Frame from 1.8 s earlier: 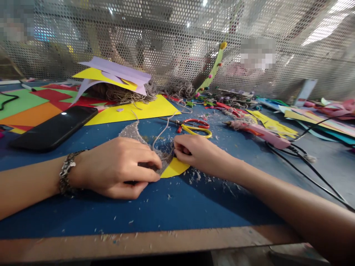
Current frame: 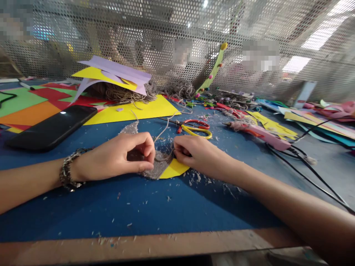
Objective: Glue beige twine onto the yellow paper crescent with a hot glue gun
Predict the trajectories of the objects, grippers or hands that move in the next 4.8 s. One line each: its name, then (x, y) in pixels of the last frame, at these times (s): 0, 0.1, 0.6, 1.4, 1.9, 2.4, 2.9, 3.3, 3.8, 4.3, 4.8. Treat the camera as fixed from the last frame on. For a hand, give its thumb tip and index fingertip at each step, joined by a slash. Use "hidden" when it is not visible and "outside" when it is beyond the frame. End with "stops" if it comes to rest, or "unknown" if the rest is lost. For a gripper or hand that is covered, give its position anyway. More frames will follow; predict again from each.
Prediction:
beige twine strand: (160, 135) (160, 135) (160, 135) (161, 135) (161, 134) (161, 134) (161, 135) (161, 135) (160, 134) (161, 134) (167, 131)
left hand: (151, 162)/(146, 159) (143, 150)/(147, 155) (141, 151)/(146, 161) (144, 160)/(145, 169) (144, 161)/(145, 168) (144, 155)/(141, 160) (149, 170)/(162, 165) (153, 178)/(167, 173) (147, 181)/(162, 181) (145, 179)/(164, 179) (146, 160)/(160, 149)

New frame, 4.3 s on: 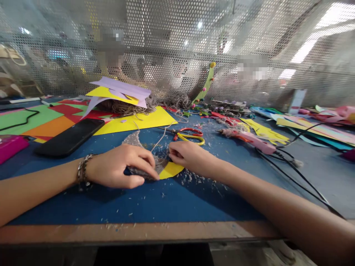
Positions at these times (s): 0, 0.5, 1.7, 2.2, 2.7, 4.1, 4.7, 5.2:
yellow paper crescent wrapped in twine: (149, 169) (149, 167) (144, 151) (141, 157) (147, 161) (154, 160) (152, 156) (151, 161)
pink hot glue gun: (253, 140) (253, 140) (253, 140) (253, 140) (253, 140) hidden (250, 138) (225, 134)
beige twine strand: (159, 141) (162, 138) (152, 131) (130, 134) (159, 150) (156, 168) (140, 132) (140, 132)
left hand: (144, 177)/(160, 178) (146, 163)/(158, 154) (144, 124)/(139, 125) (131, 121)/(134, 124) (147, 152)/(156, 151) (146, 162)/(141, 158) (153, 160)/(157, 148) (150, 169)/(156, 153)
right hand: (172, 155)/(176, 158) (174, 156)/(177, 159) (176, 150)/(166, 149) (185, 156)/(165, 160) (183, 153)/(164, 154) unknown

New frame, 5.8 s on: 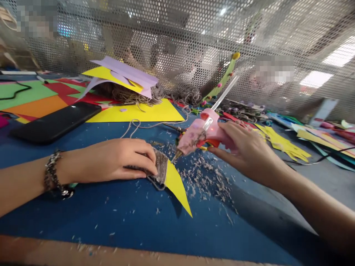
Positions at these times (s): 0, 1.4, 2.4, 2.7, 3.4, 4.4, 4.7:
pink hot glue gun: (204, 131) (192, 146) (192, 146) (192, 145) (193, 143) (195, 139) (196, 139)
right hand: (207, 147)/(215, 138) (200, 157)/(199, 145) (202, 155)/(201, 147) (202, 154)/(202, 147) (202, 152)/(204, 147) (204, 148)/(206, 141) (204, 148)/(207, 145)

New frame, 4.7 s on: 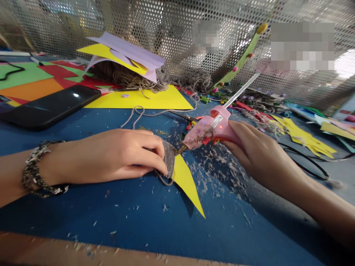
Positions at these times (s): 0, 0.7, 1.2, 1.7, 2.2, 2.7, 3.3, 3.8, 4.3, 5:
yellow paper crescent wrapped in twine: (168, 158) (168, 158) (168, 158) (167, 160) (149, 152) (135, 157) (131, 157) (141, 161) (157, 172) (161, 174)
pink hot glue gun: (211, 129) (212, 127) (212, 127) (255, 107) (260, 123) (263, 130) stops
beige twine strand: (143, 112) (143, 112) (143, 112) (143, 112) (143, 112) (143, 112) (157, 189) (169, 158) (172, 163) (179, 172)
left hand: (153, 167)/(167, 177) (153, 167)/(167, 177) (152, 165)/(167, 177) (153, 167)/(167, 175) (144, 166)/(160, 137) (138, 175)/(165, 141) (136, 175)/(163, 140) (136, 175)/(165, 139) (163, 193)/(160, 169) (163, 189)/(161, 173)
right hand: (220, 140)/(222, 136) (222, 138)/(222, 133) (222, 137)/(223, 133) (249, 121)/(271, 125) (259, 122)/(269, 134) (165, 196)/(141, 202) (154, 187)/(150, 192) (178, 164)/(170, 165) (179, 169)/(172, 169) (187, 173)/(182, 174)

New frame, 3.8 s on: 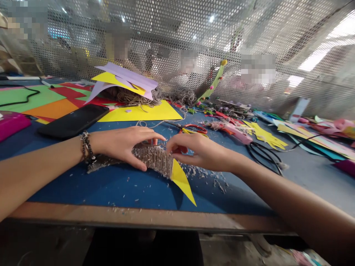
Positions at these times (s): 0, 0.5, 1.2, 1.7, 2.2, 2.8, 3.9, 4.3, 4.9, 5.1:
yellow paper crescent wrapped in twine: (149, 157) (161, 163) (164, 164) (165, 165) (165, 165) (165, 165) (157, 151) stops
beige twine strand: (168, 154) (170, 157) (176, 163) (176, 164) (178, 163) (175, 160) (157, 143) stops
left hand: (146, 167)/(164, 141) (166, 177)/(163, 161) (166, 174)/(163, 164) (167, 174)/(164, 164) (165, 173)/(167, 161) (164, 173)/(169, 160) (159, 179)/(168, 182) (162, 176)/(169, 181) (155, 174)/(169, 181) (153, 172)/(170, 180)
right hand: (174, 154)/(170, 156) (175, 157)/(171, 160) (180, 161)/(177, 164) (181, 160)/(179, 164) (183, 158)/(181, 161) (178, 155)/(180, 157) (176, 153)/(179, 156) (174, 153)/(178, 155) (172, 151)/(174, 153) (173, 150)/(174, 153)

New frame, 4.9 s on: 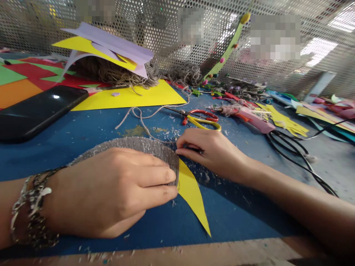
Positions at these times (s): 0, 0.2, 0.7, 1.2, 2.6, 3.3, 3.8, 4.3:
yellow paper crescent wrapped in twine: (154, 150) (154, 150) (160, 152) (162, 161) (156, 168) (141, 155) (140, 155) (143, 159)
beige twine strand: (154, 137) (153, 137) (149, 133) (146, 129) (146, 131) (146, 130) (149, 131) (163, 114)
left hand: (153, 192)/(174, 198) (150, 189)/(175, 197) (146, 176)/(182, 184) (157, 175)/(179, 171) (135, 182)/(175, 188) (140, 117)/(123, 138) (150, 127)/(136, 134) (154, 162)/(159, 142)
right hand: (177, 149)/(179, 152) (177, 147)/(178, 151) (176, 148)/(178, 151) (176, 147)/(179, 152) (174, 146)/(178, 151) (178, 149)/(180, 151) (180, 149)/(180, 152) (187, 149)/(177, 151)

